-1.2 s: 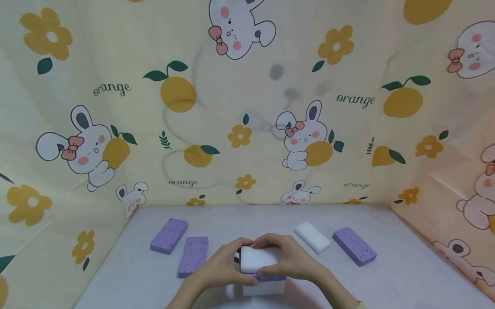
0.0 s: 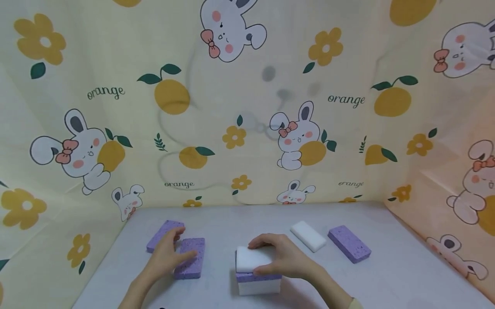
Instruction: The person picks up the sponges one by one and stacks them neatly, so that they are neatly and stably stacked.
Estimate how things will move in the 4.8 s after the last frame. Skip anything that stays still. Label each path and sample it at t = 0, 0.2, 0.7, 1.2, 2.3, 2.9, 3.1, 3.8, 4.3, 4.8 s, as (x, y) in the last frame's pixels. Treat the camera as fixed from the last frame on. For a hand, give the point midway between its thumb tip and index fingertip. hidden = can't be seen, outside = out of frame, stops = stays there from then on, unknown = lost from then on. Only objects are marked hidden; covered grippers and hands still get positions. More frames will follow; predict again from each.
purple sponge: (190, 257) (191, 257) (191, 256) (195, 256) (198, 255) (199, 252) (199, 251) (205, 245) (207, 240) (211, 237)
left hand: (198, 239) (198, 240) (201, 243) (206, 247) (206, 250) (206, 246) (207, 247) (212, 243) (214, 236) (219, 234)

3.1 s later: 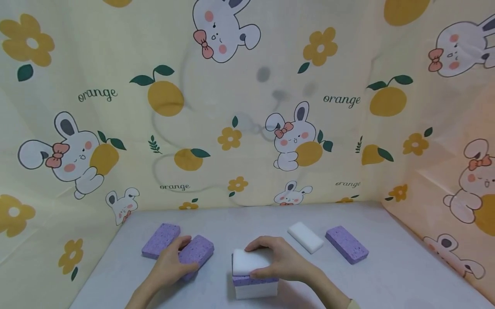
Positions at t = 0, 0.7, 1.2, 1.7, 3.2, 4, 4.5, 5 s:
purple sponge: (195, 255) (200, 248) (203, 243) (206, 241) (255, 252) stops
left hand: (203, 250) (208, 246) (210, 239) (214, 237) (259, 248) (253, 248) stops
right hand: (255, 262) (255, 263) (255, 262) (256, 259) (265, 252) (269, 254) (268, 254) (283, 234)

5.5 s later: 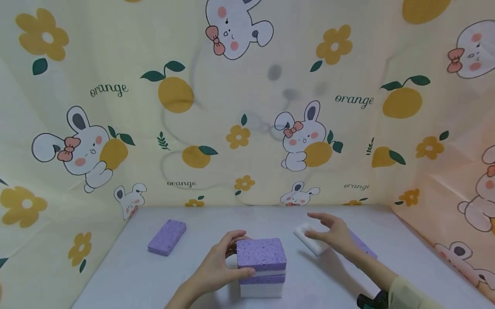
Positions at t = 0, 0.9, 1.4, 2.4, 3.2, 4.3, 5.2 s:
white sponge: (311, 239) (311, 239) (311, 238) (311, 240) (308, 239) (297, 225) (257, 240)
right hand: (314, 222) (321, 232) (321, 239) (323, 241) (323, 239) (313, 228) (273, 241)

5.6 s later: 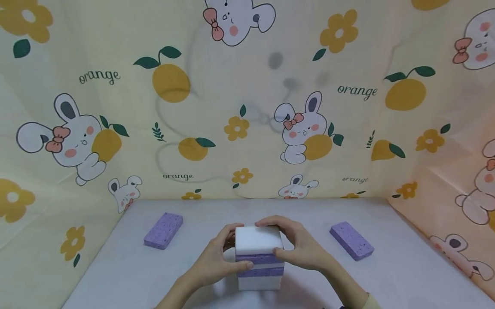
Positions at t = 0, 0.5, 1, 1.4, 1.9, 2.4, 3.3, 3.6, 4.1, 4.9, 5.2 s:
left hand: (255, 243) (256, 243) (256, 243) (256, 243) (255, 243) (240, 241) (172, 220) (170, 221) (169, 227) stops

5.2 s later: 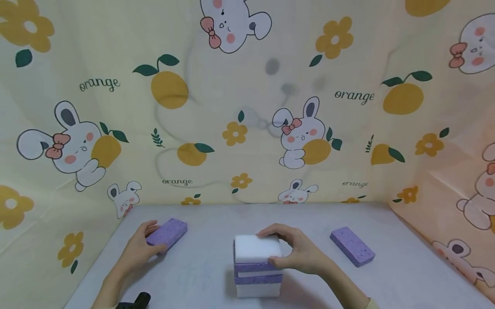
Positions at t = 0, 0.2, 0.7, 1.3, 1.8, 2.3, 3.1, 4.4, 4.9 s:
purple sponge: (167, 234) (167, 234) (170, 230) (173, 228) (177, 221) (187, 216) (233, 223) (257, 241) (258, 241)
left hand: (169, 233) (170, 231) (171, 225) (174, 224) (177, 219) (186, 215) (227, 225) (249, 240) (246, 234)

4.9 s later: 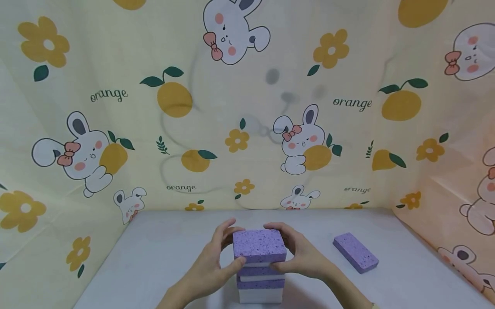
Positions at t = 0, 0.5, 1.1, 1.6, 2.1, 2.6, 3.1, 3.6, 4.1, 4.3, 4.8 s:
purple sponge: (356, 252) (356, 252) (356, 252) (356, 252) (353, 250) (353, 251) (352, 251) (348, 249) (344, 249) (342, 249) (335, 250)
right hand: (275, 244) (274, 246) (299, 246) (362, 252) (371, 255) (370, 256) (371, 256) (367, 255) (364, 254) (362, 254) (355, 255)

